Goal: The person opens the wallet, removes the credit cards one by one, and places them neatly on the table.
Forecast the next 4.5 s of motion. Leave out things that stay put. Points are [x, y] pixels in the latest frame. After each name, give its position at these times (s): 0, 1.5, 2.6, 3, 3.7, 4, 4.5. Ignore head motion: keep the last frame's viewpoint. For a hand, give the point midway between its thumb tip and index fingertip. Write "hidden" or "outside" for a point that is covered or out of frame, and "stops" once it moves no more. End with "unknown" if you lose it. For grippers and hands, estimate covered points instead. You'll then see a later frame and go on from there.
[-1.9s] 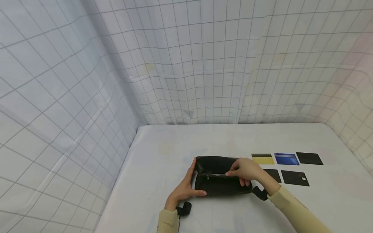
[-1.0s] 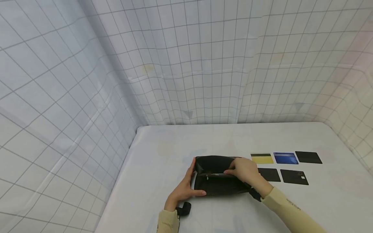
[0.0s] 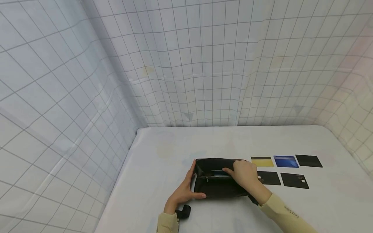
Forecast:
black VIP card: [222, 173] [222, 173] [223, 171] [223, 170] [229, 168] [238, 165] [265, 160]
right hand: [225, 173] [222, 172] [224, 170] [224, 168] [231, 163] [240, 160] [268, 157]

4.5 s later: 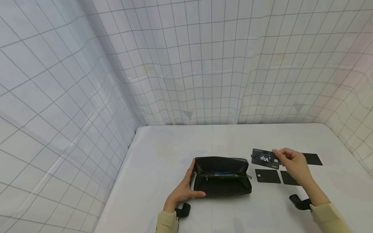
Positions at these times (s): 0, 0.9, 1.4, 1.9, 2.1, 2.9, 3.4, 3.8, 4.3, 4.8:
black VIP card: [265, 159] [317, 176] [321, 179] [325, 182] [324, 181] stops
right hand: [268, 155] [317, 169] unknown

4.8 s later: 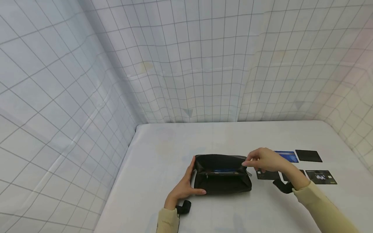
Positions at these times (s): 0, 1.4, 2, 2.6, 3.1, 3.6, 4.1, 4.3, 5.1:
right hand: [239, 164] [228, 174] [227, 173] [226, 170] [227, 169] [226, 168] stops

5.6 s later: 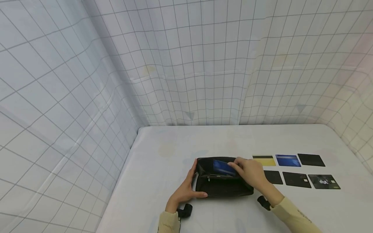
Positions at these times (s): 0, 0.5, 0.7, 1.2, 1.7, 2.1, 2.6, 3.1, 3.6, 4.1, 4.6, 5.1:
blue card with a pale stripe: [225, 168] [226, 168] [228, 167] [245, 164] [272, 174] [278, 193] [276, 196] stops
right hand: [226, 167] [228, 164] [229, 163] [249, 159] [275, 168] [278, 184] [275, 188] [276, 187] [277, 188] [271, 182] [240, 174] [225, 175]

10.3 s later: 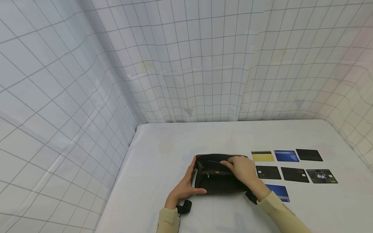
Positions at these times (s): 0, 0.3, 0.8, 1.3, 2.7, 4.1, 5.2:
plain black card: [220, 166] [220, 166] [220, 165] [220, 165] [224, 166] [275, 168] [308, 197]
right hand: [221, 166] [221, 166] [221, 166] [221, 164] [225, 162] [280, 164] [305, 188]

